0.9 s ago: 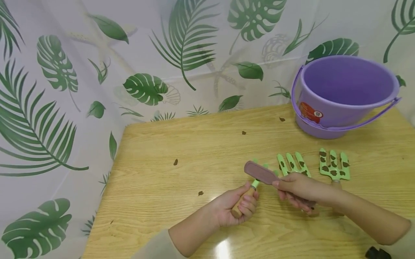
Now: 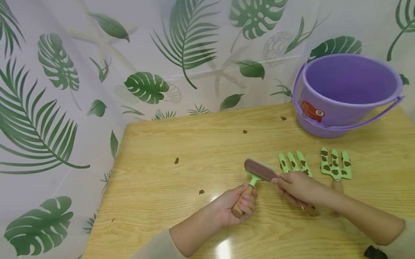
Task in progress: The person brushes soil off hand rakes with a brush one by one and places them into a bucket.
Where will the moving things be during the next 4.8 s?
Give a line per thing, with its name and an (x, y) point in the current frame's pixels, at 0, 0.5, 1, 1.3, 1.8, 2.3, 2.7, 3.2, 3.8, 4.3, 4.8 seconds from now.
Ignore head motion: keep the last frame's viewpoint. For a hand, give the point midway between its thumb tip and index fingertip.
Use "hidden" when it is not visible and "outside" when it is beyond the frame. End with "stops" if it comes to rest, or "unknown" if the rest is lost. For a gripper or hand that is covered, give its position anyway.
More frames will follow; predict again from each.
mauve cleaning brush: (273, 176) (272, 177) (271, 177) (270, 176) (278, 170) (268, 182) (268, 182) (267, 182) (279, 165) (269, 179) (269, 183)
green claw hand rake with wooden handle: (251, 186) (250, 187) (248, 189) (246, 191) (247, 194) (248, 190) (248, 189) (247, 190) (241, 187) (247, 186) (247, 188)
left hand: (253, 181) (252, 183) (249, 185) (248, 188) (248, 191) (249, 187) (249, 187) (248, 186) (246, 183) (250, 180) (250, 182)
right hand: (279, 183) (277, 182) (276, 184) (277, 179) (282, 177) (274, 190) (273, 189) (272, 186) (280, 172) (275, 184) (273, 188)

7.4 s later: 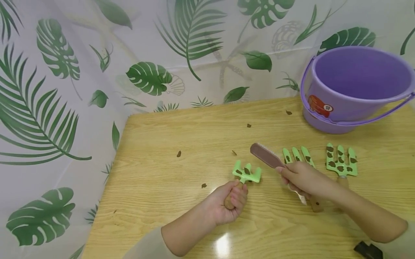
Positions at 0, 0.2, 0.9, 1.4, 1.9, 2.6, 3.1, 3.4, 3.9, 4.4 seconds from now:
mauve cleaning brush: (279, 165) (273, 169) (267, 176) (267, 176) (269, 169) (285, 157) (288, 154) (291, 153) (292, 153) (285, 161)
green claw hand rake with wooden handle: (241, 183) (242, 182) (249, 185) (249, 183) (246, 189) (244, 185) (241, 183) (234, 178) (231, 176) (234, 176)
left hand: (244, 179) (245, 179) (252, 182) (253, 182) (250, 185) (247, 183) (247, 183) (243, 181) (236, 180) (235, 170)
right hand: (281, 172) (279, 177) (274, 182) (272, 181) (276, 174) (286, 165) (289, 163) (292, 162) (292, 163) (290, 171)

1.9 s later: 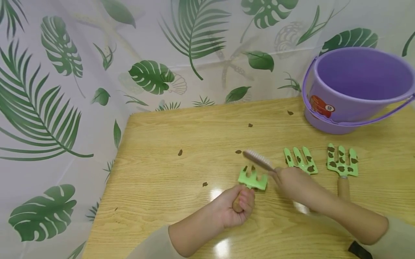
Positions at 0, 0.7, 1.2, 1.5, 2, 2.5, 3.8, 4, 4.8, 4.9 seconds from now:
mauve cleaning brush: (270, 168) (287, 157) (290, 154) (293, 153) (294, 153) (286, 160) (286, 164) (287, 162) (276, 157) (275, 158)
green claw hand rake with wooden handle: (247, 188) (245, 184) (243, 182) (235, 177) (232, 175) (235, 175) (233, 169) (233, 170) (230, 164) (230, 164)
left hand: (251, 184) (248, 182) (249, 182) (245, 180) (238, 179) (237, 169) (236, 163) (237, 165) (233, 161) (234, 161)
right hand: (277, 173) (287, 165) (290, 163) (293, 162) (294, 163) (291, 170) (285, 170) (288, 169) (289, 165) (289, 164)

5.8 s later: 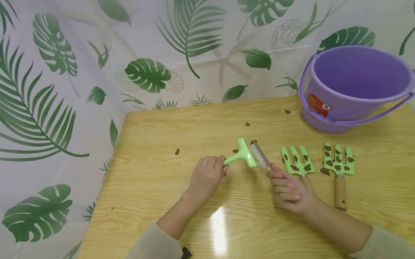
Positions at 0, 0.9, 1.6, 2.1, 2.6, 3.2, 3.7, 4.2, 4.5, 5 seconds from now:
mauve cleaning brush: (268, 164) (267, 166) (266, 155) (265, 158) (277, 170) (277, 176) (268, 166) (270, 157) (279, 162) (294, 171)
green claw hand rake with wooden handle: (227, 162) (232, 165) (233, 171) (227, 162) (214, 150) (225, 157) (237, 165) (241, 171) (233, 158) (229, 142)
left hand: (231, 159) (235, 162) (236, 166) (232, 158) (220, 150) (228, 154) (238, 161) (242, 166) (236, 155) (233, 143)
right hand: (279, 166) (279, 172) (278, 161) (278, 165) (290, 176) (283, 184) (271, 173) (272, 163) (279, 167) (301, 178)

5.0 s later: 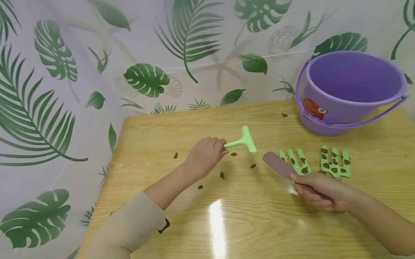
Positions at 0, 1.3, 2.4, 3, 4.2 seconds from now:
mauve cleaning brush: (290, 173) (365, 180) (374, 171) (373, 169) (364, 173)
green claw hand rake with wooden handle: (227, 145) (325, 92) (346, 92) stops
green fork hand rake with wooden handle: (300, 171) (300, 171) (300, 171) (300, 171) (317, 176)
left hand: (231, 145) (314, 99) (307, 146) (302, 186) (307, 184)
right hand: (297, 180) (364, 188) (374, 181) (371, 178) (362, 182)

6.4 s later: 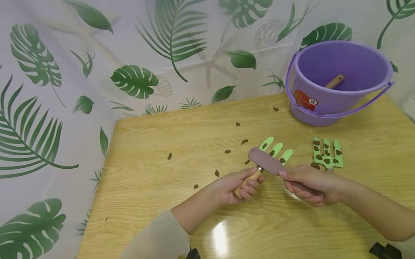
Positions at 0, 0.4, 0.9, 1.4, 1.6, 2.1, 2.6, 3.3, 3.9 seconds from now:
mauve cleaning brush: (280, 170) (276, 171) (286, 160) (296, 156) (295, 155) (281, 161) (263, 168) (264, 169) (281, 156)
green fork hand rake with wooden handle: (260, 169) (256, 171) (250, 176) (242, 175) (242, 174) (241, 172) (244, 169) (246, 171) (247, 177)
left hand: (260, 169) (256, 172) (250, 176) (243, 175) unknown
right hand: (287, 177) (286, 177) (291, 168) (298, 165) (297, 163) (290, 169) (271, 175) (273, 175) (286, 163)

